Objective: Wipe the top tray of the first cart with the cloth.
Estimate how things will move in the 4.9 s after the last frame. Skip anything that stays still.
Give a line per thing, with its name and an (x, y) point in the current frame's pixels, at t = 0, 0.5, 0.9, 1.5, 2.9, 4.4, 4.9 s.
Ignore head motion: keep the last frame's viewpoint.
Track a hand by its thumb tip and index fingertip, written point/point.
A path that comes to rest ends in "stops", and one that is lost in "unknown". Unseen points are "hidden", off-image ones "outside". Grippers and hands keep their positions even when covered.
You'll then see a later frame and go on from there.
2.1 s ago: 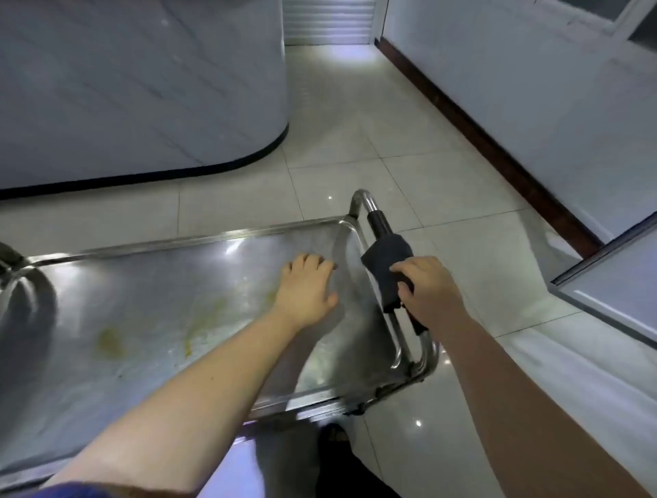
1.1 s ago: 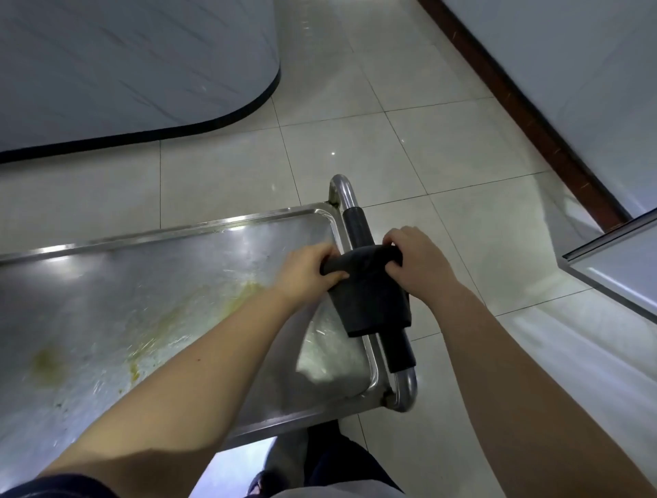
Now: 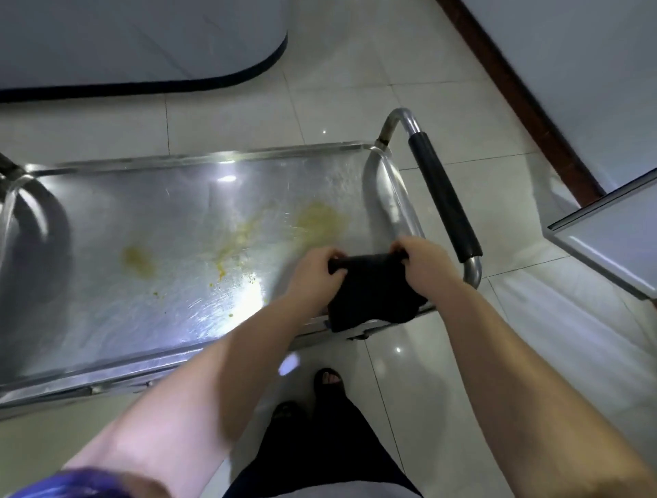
dark gray folded cloth: (374, 290) (372, 275) (349, 223) (348, 239) (372, 204) (346, 269) (327, 166)
left hand: (342, 270)/(344, 255) (287, 224)/(281, 204) (281, 219)/(274, 200) (279, 216)/(269, 196) stops
right hand: (402, 260)/(387, 245) (350, 288)/(352, 257) (325, 235)/(327, 208) (325, 255)/(324, 227) (352, 210)/(358, 187) (323, 278)/(319, 249) (307, 176)/(308, 155)

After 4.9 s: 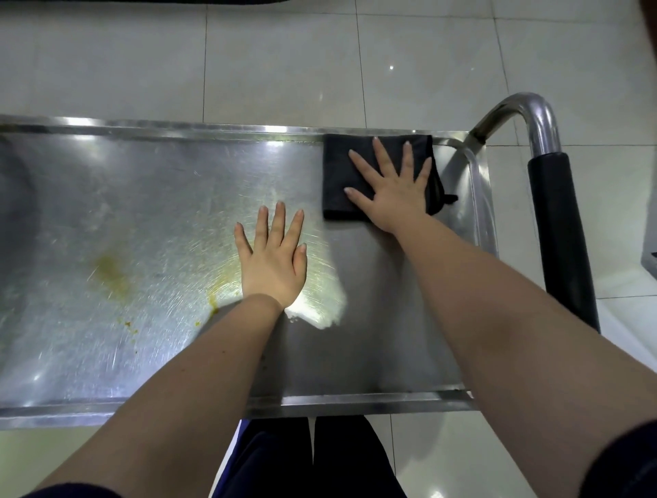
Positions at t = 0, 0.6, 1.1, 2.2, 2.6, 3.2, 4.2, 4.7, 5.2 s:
dark gray folded cloth: (381, 178) (446, 348) (362, 348) (326, 298) (313, 243) (313, 351) (269, 284) (247, 215) (199, 291)
left hand: (298, 243)/(294, 209) (298, 243)/(294, 211) (275, 222)/(271, 192) (245, 210)/(236, 176) (234, 208)/(221, 170) (233, 206)/(225, 174) (180, 216)/(170, 186) (173, 222)/(171, 189) (98, 203)/(97, 170)
right hand: (349, 189)/(357, 153) (413, 355)/(423, 312) (329, 366)/(335, 318) (290, 315)/(301, 271) (280, 250)/(292, 211) (277, 374)/(282, 327) (231, 307)/(237, 259) (206, 219)/(221, 177) (163, 307)/(173, 262)

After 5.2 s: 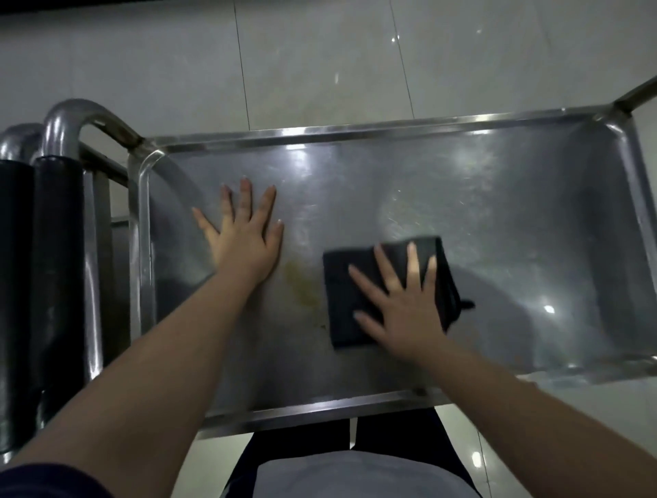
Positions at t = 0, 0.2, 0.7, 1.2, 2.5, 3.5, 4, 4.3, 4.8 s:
dark gray folded cloth: (388, 293) (374, 333) (345, 205) (334, 321) (318, 177) (495, 222) (409, 265) (434, 282) (477, 312)
left hand: (276, 218)/(267, 185) (275, 217)/(265, 184) (273, 216)/(263, 182) (234, 231)/(223, 197) (263, 219)/(249, 186) (265, 215)/(253, 184) (263, 215)/(252, 183) (263, 215)/(252, 183) (268, 218)/(257, 187)
right hand: (354, 312)/(354, 268) (342, 354)/(334, 308) (312, 233)/(316, 190) (302, 343)/(297, 296) (294, 192)/(296, 154) (454, 222)/(472, 188) (380, 281)/(383, 238) (377, 295)/(392, 256) (443, 323)/(449, 280)

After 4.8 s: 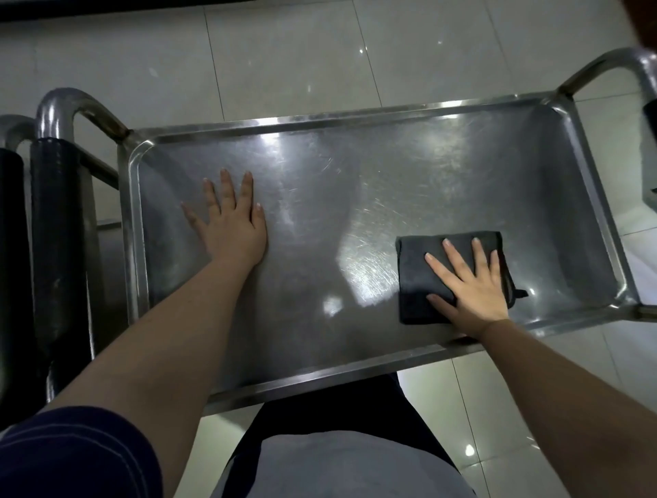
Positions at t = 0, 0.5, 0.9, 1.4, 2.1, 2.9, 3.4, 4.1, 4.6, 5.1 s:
dark gray folded cloth: (454, 278) (304, 322) (452, 301) (452, 301) (530, 267) (515, 137) (545, 198) (437, 273) (419, 271) (348, 171)
left hand: (255, 203)/(243, 174) (249, 203)/(238, 173) (256, 205)/(246, 175) (401, 212)/(397, 182) (415, 212)/(405, 185) (407, 210)/(403, 182) (408, 209)/(401, 180) (394, 236)/(390, 201) (446, 269)/(427, 232) (378, 167)/(360, 134)
right hand: (424, 291)/(427, 252) (294, 348)/(284, 306) (430, 320)/(424, 276) (425, 319)/(421, 279) (491, 287)/(487, 248) (497, 142)/(501, 112) (517, 213)/(519, 178) (418, 283)/(405, 251) (446, 213)/(442, 189) (436, 221)/(437, 190)

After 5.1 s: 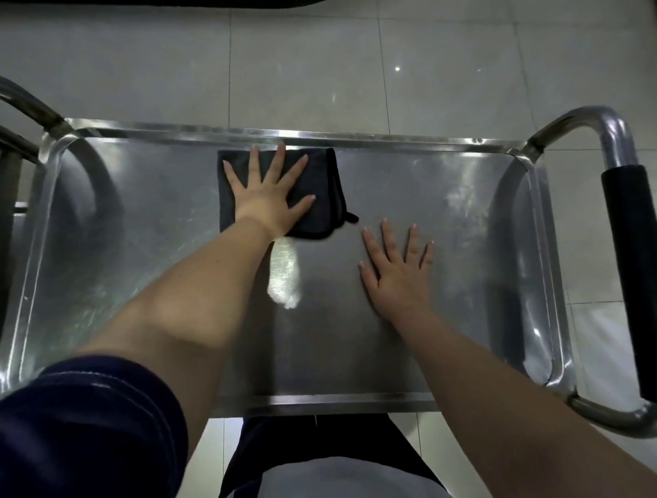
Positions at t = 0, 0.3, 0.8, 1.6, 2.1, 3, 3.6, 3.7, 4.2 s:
dark gray folded cloth: (280, 194) (261, 270) (221, 316) (132, 239) (134, 249) (162, 166) (179, 191) (161, 197) (174, 246)
left hand: (311, 195)/(299, 158) (294, 279)/(285, 238) (246, 325)/(237, 279) (179, 222)/(159, 183) (182, 251)/(169, 209) (207, 164)/(187, 124) (219, 194)/(206, 156) (204, 203)/(194, 162) (211, 253)/(199, 210)
right hand: (364, 261)/(373, 228) (364, 260)/(371, 227) (236, 231)/(236, 198) (221, 229)/(226, 199) (220, 226)/(225, 196) (223, 228)/(232, 198) (256, 234)/(270, 202) stops

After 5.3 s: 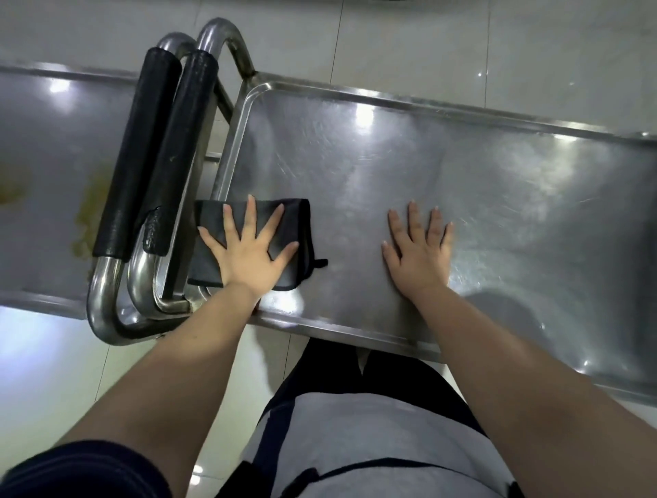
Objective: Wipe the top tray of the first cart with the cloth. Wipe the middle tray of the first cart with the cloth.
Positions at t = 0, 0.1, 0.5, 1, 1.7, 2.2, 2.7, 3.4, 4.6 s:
dark gray folded cloth: (251, 243) (251, 243) (279, 274) (244, 272) (449, 304) (487, 317) (512, 342) outside (450, 331)
left hand: (292, 241)/(273, 208) (295, 241)/(277, 207) (334, 276)/(315, 237) (287, 272)/(269, 232) (504, 318)/(484, 273) (462, 288)/(474, 256) (469, 314)/(481, 301) (391, 471)/(420, 460) (436, 311)/(436, 303)
right hand: (387, 241)/(395, 211) (390, 256)/(395, 225) (396, 274)/(401, 243) (395, 274)/(399, 241) (522, 279)/(519, 252) (508, 295)/(510, 263) (549, 321)/(542, 311) outside (482, 321)/(478, 309)

